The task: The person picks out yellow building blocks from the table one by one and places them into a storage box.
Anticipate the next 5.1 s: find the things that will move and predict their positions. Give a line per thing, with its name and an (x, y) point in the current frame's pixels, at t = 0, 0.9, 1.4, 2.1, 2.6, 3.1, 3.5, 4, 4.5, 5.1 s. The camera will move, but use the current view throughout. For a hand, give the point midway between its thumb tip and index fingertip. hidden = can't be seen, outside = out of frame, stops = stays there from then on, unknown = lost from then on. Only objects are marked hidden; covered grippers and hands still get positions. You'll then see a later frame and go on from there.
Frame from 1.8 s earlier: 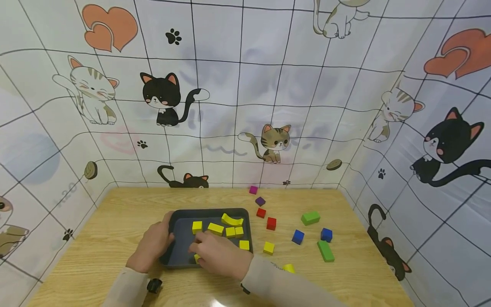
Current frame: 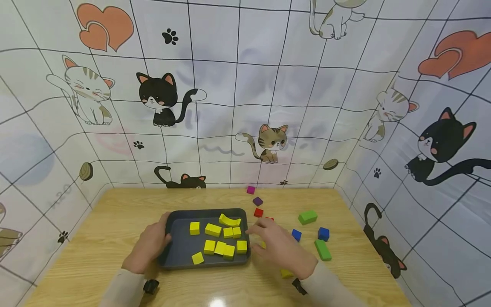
yellow cube block: (264, 246) (266, 247) (265, 247) (265, 239) (251, 232) (228, 234) (212, 234) (200, 237) (198, 243) (199, 243)
right hand: (252, 241) (264, 251) (264, 253) (263, 244) (251, 236) (227, 238) (212, 238) (200, 241) (199, 244) (205, 243)

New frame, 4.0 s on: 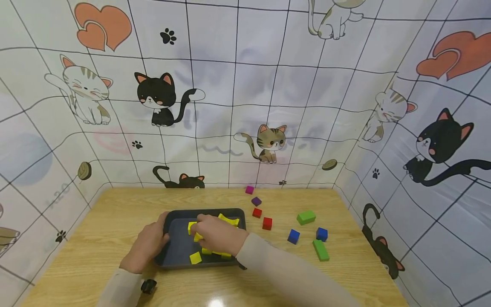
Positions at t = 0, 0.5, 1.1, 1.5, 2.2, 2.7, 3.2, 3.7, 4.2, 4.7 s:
yellow cylinder block: (283, 271) (283, 271) (283, 271) (283, 271) (283, 271) (283, 271) (283, 270) (281, 268) (276, 266) (268, 252)
right hand: (198, 241) (197, 244) (203, 243) (217, 244) (254, 248) (272, 268) (281, 276) (279, 275) (275, 272) (268, 257)

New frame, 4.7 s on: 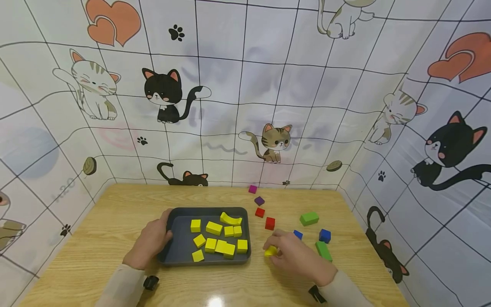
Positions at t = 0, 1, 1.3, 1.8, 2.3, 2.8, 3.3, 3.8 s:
yellow cylinder block: (271, 252) (237, 218) (224, 215) (214, 213) (214, 218) stops
right hand: (270, 257) (235, 222) (223, 218) (214, 217) (213, 217) (215, 217) (227, 215) (249, 218)

